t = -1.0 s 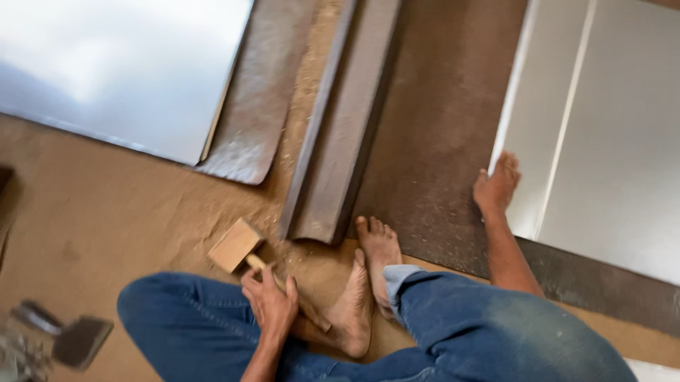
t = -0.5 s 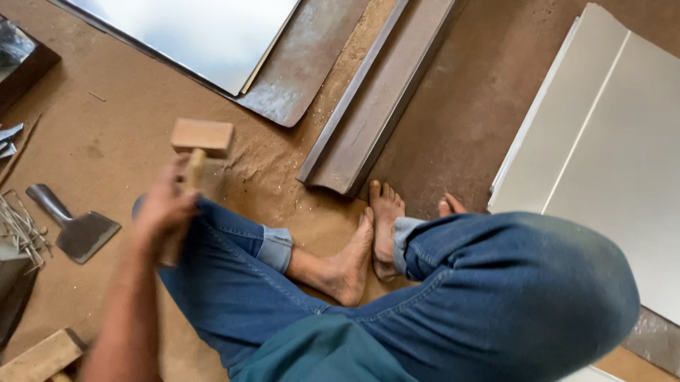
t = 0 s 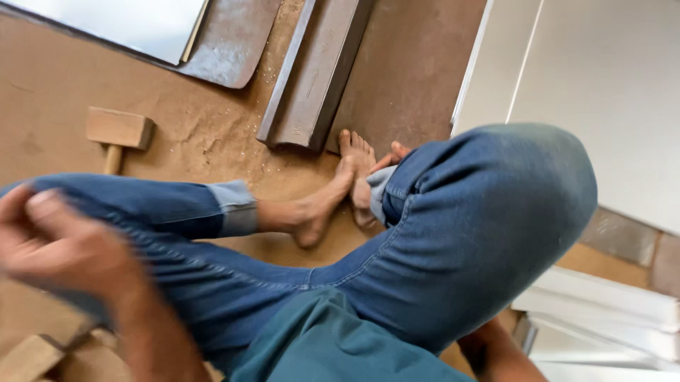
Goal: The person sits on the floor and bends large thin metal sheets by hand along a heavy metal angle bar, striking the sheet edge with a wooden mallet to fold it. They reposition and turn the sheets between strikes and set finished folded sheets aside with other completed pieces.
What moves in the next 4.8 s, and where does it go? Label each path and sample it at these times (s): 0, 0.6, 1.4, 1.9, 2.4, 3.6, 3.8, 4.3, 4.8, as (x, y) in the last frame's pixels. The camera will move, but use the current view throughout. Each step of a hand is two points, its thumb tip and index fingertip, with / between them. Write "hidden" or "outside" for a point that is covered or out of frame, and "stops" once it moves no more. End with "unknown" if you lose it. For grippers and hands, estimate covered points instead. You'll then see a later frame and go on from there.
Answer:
long heavy steel beam: (322, 62) (332, 30) outside outside outside outside stops
dark wide-blade metal chisel: hidden hidden hidden hidden hidden hidden hidden (14, 64) outside
left hand: (81, 194)/(74, 185) (307, 158)/(307, 151) (247, 168)/(265, 168) (195, 183)/(195, 196) (150, 190)/(164, 190) outside outside outside outside
right hand: (412, 207)/(423, 199) (327, 127)/(321, 96) (273, 134)/(295, 103) (214, 94)/(251, 89) (236, 77)/(249, 72) (304, 90)/(309, 81) (282, 84)/(290, 75) (238, 57)/(265, 59) (259, 71)/(271, 70)

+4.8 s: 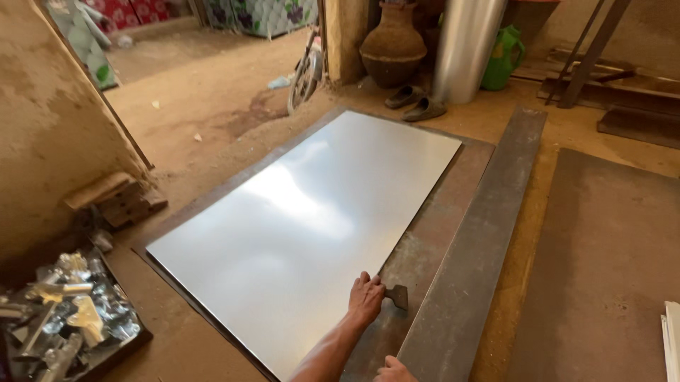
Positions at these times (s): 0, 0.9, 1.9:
dark wide-blade metal chisel: (392, 294) (424, 277) (428, 279)
left hand: (377, 294)/(382, 294) (409, 274)/(411, 258) (418, 285)/(423, 274)

